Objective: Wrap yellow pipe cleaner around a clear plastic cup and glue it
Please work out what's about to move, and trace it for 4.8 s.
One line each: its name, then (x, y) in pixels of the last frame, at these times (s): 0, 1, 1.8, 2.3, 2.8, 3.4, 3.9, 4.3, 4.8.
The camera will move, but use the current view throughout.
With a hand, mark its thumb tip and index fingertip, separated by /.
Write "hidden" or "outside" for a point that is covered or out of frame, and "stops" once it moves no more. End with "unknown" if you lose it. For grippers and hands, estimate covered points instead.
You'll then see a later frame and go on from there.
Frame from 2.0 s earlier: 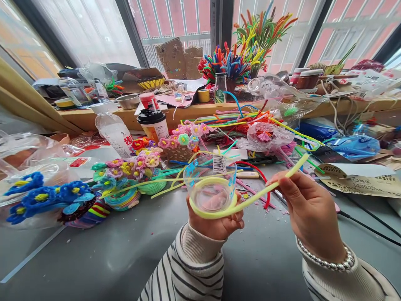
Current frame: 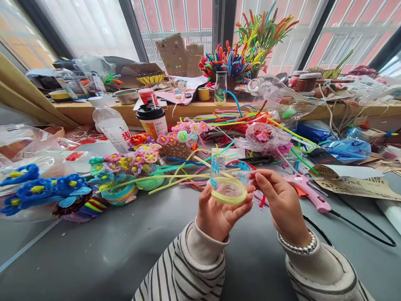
clear plastic cup with blue print and yellow ring: (229, 181) (217, 171) (198, 176) (198, 179) (226, 174) (234, 179) (215, 173) (222, 173) (216, 175)
yellow pipe cleaner: (222, 174) (217, 173) (218, 177) (218, 178) (206, 171) (236, 179) (221, 169) (229, 177) (225, 201)
left hand: (212, 184)/(238, 181) (201, 177)/(229, 174) (189, 181)/(220, 180) (189, 181)/(221, 180) (230, 192)/(221, 174) (238, 194)/(220, 173) (195, 176)/(225, 175) (202, 177)/(233, 179) (197, 175)/(232, 183)
right hand: (257, 178)/(252, 175) (238, 200)/(231, 181) (236, 205)/(236, 176) (227, 228)/(223, 190) (237, 202)/(234, 176) (248, 181)/(229, 179) (249, 190)/(242, 170) (242, 197)/(245, 175) (254, 204)/(250, 204)

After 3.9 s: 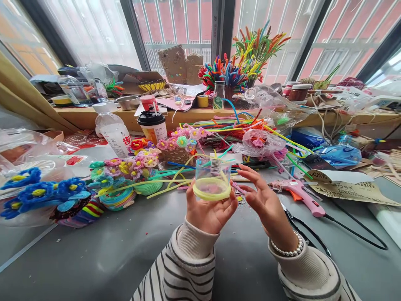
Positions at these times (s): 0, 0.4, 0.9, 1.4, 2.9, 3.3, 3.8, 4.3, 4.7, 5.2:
clear plastic cup with blue print and yellow ring: (213, 177) (220, 177) (215, 180) (216, 181) (204, 168) (184, 158) (189, 143) (187, 150) (189, 151) (192, 152)
yellow pipe cleaner: (219, 174) (227, 181) (222, 205) (231, 200) (243, 190) (233, 212) (233, 201) (232, 199) (232, 199) (236, 199)
left hand: (194, 180)/(223, 180) (200, 181)/(231, 184) (196, 179)/(230, 187) (198, 180)/(230, 191) (200, 177)/(202, 174) (183, 168)/(182, 159) (179, 149)/(190, 143) (177, 156)/(191, 146) (179, 156)/(193, 147) (184, 158)/(196, 149)
right hand: (246, 193)/(239, 174) (239, 201)/(241, 179) (250, 208)/(247, 207) (246, 200)/(245, 202) (243, 194)/(239, 193) (229, 219)/(229, 220) (235, 203)/(231, 205) (236, 199)/(231, 200) (235, 199)/(231, 200) (281, 187)/(280, 186)

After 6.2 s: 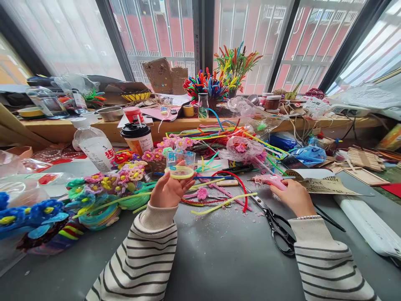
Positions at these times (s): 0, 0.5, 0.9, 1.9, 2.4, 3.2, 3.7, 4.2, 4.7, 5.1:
clear plastic cup with blue print and yellow ring: (180, 165) (202, 175) stops
pink hot glue gun: (274, 182) (252, 175) (224, 171) (217, 173) (215, 173) (219, 175) (221, 175) (221, 173) (227, 172) (229, 172)
left hand: (170, 169)/(183, 158) (199, 186)/(202, 174) (206, 191)/(202, 177) (210, 190)/(202, 174) (210, 191)/(202, 175) (210, 190)/(202, 175) stops
right hand: (273, 185)/(279, 183) (257, 177)/(256, 181) (244, 183)/(257, 170) (243, 185)/(259, 170) (243, 185)/(259, 169) (246, 186)/(264, 169) (247, 187)/(265, 171) (247, 186)/(265, 171) (248, 186)/(267, 174) (249, 186)/(268, 175)

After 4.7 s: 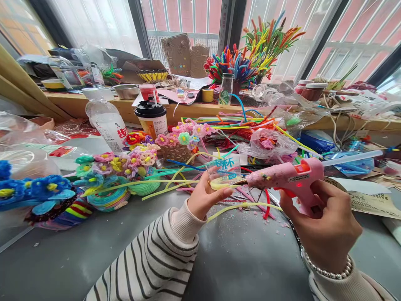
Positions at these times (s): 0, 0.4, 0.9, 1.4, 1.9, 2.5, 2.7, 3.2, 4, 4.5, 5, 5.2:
pink hot glue gun: (292, 178) (294, 178) (295, 178) (295, 178) (295, 178) (297, 179) (298, 179) stops
right hand: (280, 191)/(308, 180) (282, 192)/(308, 181) (284, 189)/(312, 178) (285, 191)/(314, 180) (284, 192)/(311, 180) (286, 192)/(314, 179) (286, 191)/(315, 179) (287, 192)/(315, 180) stops

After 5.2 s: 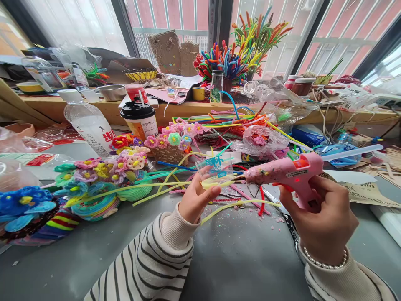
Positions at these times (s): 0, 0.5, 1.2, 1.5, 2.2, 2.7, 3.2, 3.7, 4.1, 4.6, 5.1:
clear plastic cup with blue print and yellow ring: (215, 171) (214, 172) (214, 171) (215, 171) (215, 171) (216, 171) (216, 170) (216, 172) (217, 175) (206, 181) (216, 174)
pink hot glue gun: (291, 173) (292, 173) (293, 174) (293, 174) (294, 174) (297, 174) (296, 174) (299, 172) (297, 168) (292, 169) (292, 170)
left hand: (219, 185)/(211, 167) (219, 185)/(212, 167) (218, 185)/(213, 165) (218, 185)/(212, 166) (219, 186)/(215, 165) (218, 187)/(215, 165) (218, 187)/(215, 164) (216, 189)/(215, 163) (212, 197)/(215, 161) (190, 208)/(215, 166) (211, 197)/(215, 165)
right hand: (282, 188)/(308, 175) (282, 187)/(308, 176) (282, 188)/(310, 175) (283, 187)/(309, 175) (283, 186)/(309, 176) (286, 187)/(311, 176) (287, 186)/(310, 176) (287, 185)/(313, 175) (292, 181)/(300, 172) (291, 180)/(291, 172) (286, 184)/(291, 173)

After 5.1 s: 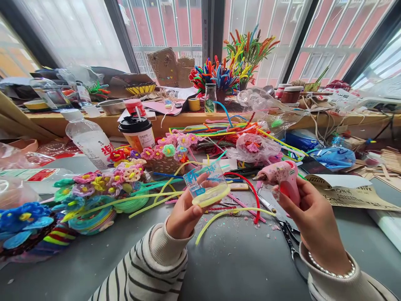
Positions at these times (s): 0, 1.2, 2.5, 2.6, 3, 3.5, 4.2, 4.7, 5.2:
pink hot glue gun: (282, 177) (289, 185) (292, 184) stops
left hand: (200, 208)/(208, 175) (205, 210)/(212, 184) (203, 212)/(207, 174) (202, 211)/(205, 172) (204, 210)/(198, 167) stops
right hand: (276, 192)/(282, 179) (278, 197)/(294, 189) (280, 196)/(297, 190) (280, 197)/(297, 191) (281, 197)/(297, 189) (281, 197)/(298, 190) stops

